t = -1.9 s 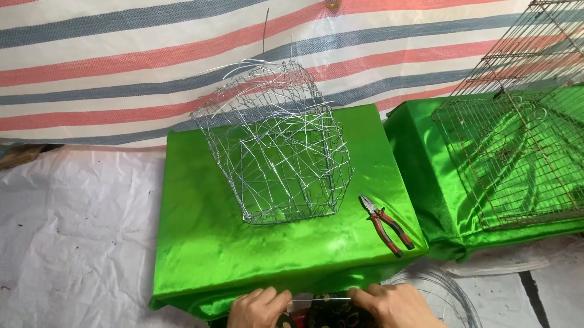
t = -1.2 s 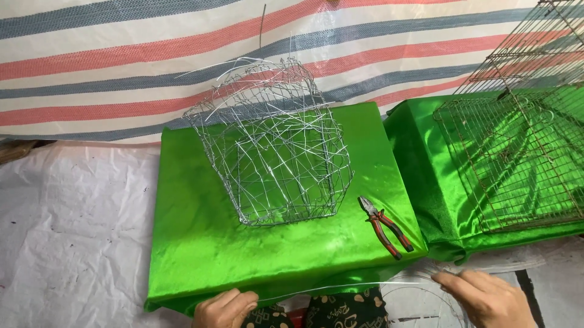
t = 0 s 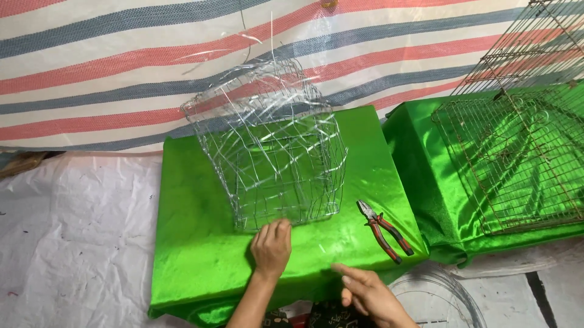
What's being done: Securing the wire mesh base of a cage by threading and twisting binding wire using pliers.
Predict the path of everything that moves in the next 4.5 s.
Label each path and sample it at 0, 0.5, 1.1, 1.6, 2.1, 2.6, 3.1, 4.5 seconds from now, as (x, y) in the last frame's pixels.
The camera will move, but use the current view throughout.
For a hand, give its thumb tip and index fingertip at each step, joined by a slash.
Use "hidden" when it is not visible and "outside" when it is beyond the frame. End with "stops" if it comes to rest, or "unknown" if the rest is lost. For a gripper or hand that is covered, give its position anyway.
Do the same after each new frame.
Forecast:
length of binding wire: (336, 264) (309, 279) (301, 281) stops
left hand: (289, 225)/(286, 221) (285, 224)/(285, 217) (287, 233)/(285, 223) (286, 233)/(285, 221) (280, 230)/(280, 214) (286, 226)/(285, 234) (287, 228)/(287, 229) (283, 246)/(285, 231)
right hand: (344, 280)/(334, 264) (299, 253)/(293, 252) (286, 239)/(280, 229) (288, 237)/(283, 228) (286, 231)/(284, 233) (291, 225)/(288, 240) (290, 236)/(285, 234) (299, 274)/(292, 268)

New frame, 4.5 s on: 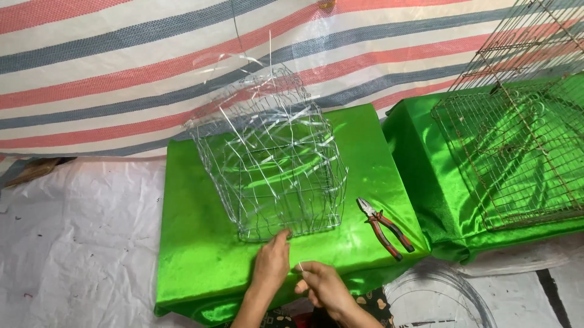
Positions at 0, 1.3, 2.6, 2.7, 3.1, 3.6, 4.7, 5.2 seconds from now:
silver wire mesh cage: (270, 157) (271, 173) (271, 173) (271, 173) (271, 173) (271, 173) (263, 156) (262, 155)
length of binding wire: (308, 278) (293, 309) (306, 295) (303, 316) (319, 305) (336, 293) (316, 286) (314, 284)
left hand: (287, 245)/(288, 231) (287, 293)/(295, 299) (299, 296)/(301, 303) (300, 324)/outside (313, 326)/outside (292, 271)/(280, 251) (286, 235)/(279, 233) (284, 235)/(279, 232)
right hand: (302, 273)/(295, 267) (297, 307)/(291, 307) (310, 298)/(307, 307) (310, 316)/(308, 325) (309, 326)/outside (343, 301)/(334, 301) (302, 252)/(299, 241) (300, 251)/(296, 239)

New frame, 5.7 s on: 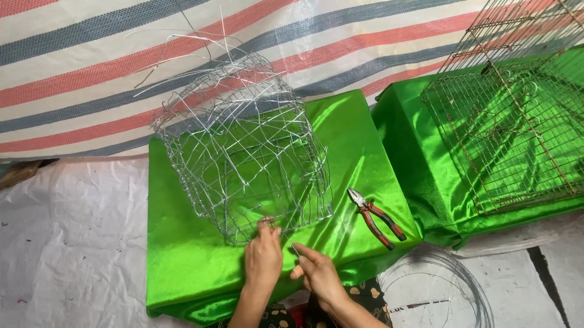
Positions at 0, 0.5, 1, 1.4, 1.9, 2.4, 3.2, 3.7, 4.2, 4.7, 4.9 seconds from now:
silver wire mesh cage: (247, 150) (247, 151) (245, 150) (246, 150) (246, 150) (251, 151) (251, 151) (249, 153) (254, 170) (254, 170) (255, 163)
length of binding wire: (306, 271) (304, 272) (303, 266) (302, 266) (303, 270) (312, 288) (298, 273) (300, 274) (304, 272) (314, 267) (315, 271)
left hand: (277, 231)/(273, 228) (291, 241)/(276, 232) (280, 236)/(271, 228) (292, 241)/(271, 232) (278, 238)/(270, 231) (274, 239)/(263, 221) (272, 241)/(264, 231) (268, 244)/(264, 238) (287, 268)/(293, 267) (298, 247)/(301, 243) (302, 248)/(303, 240)
right hand: (298, 258)/(293, 243) (300, 262)/(291, 253) (293, 252)/(285, 242) (294, 249)/(287, 240) (296, 258)/(289, 248) (295, 261)/(291, 261) (293, 256)/(287, 253) (294, 260)/(287, 256) (306, 273)/(298, 266) (315, 270)/(308, 263) (316, 272)/(308, 269)

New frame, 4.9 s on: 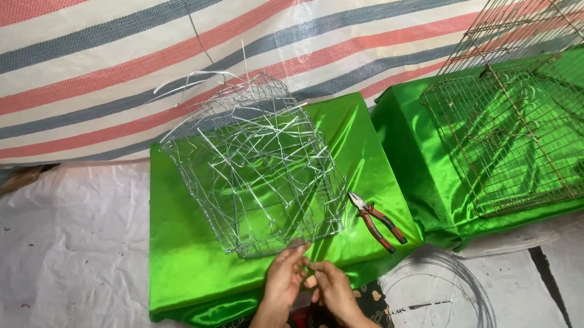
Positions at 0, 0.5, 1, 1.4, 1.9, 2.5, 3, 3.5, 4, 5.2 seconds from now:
silver wire mesh cage: (255, 167) (265, 163) (263, 163) (265, 162) (268, 165) (266, 164) (271, 165) (270, 169) (275, 168) (268, 158)
length of binding wire: (316, 273) (326, 265) (324, 266) (323, 263) (324, 263) (321, 264) (322, 266) (328, 268) (352, 293) (347, 290)
left hand: (302, 250)/(303, 242) (306, 248)/(310, 237) (311, 249)/(311, 237) (309, 252)/(297, 238) (314, 258)/(310, 242) (315, 258)/(308, 240) (318, 257)/(312, 243) (316, 257)/(312, 249) (317, 258)/(314, 249) (318, 246)/(315, 236)
right hand: (317, 274)/(309, 271) (327, 268)/(318, 252) (317, 262)/(313, 251) (317, 257)/(308, 254) (318, 261)/(309, 263) (317, 264)/(307, 263) (323, 265)/(315, 264) (320, 272)/(314, 266) (324, 269)/(317, 277) (318, 244)/(303, 246)

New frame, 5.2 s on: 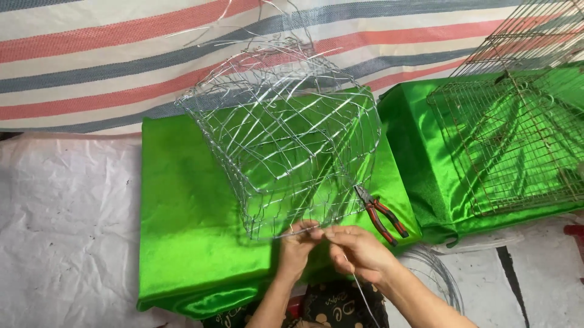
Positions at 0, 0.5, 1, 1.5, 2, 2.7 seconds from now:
silver wire mesh cage: (285, 143) (290, 141) (289, 143) (299, 145) (291, 143) (285, 139)
length of binding wire: (356, 281) (357, 263) (400, 257) (400, 263) (451, 73) (305, 52)
left hand: (321, 237)/(318, 226) (317, 230)/(319, 226) (319, 231)/(322, 226) (324, 232)/(328, 230) (319, 235)/(322, 231) (327, 215)/(312, 221)
right hand: (327, 234)/(312, 235) (332, 313)/(346, 311) (344, 246)/(356, 217) (334, 236)/(328, 230) (318, 216)/(329, 225) (312, 210)/(326, 223)

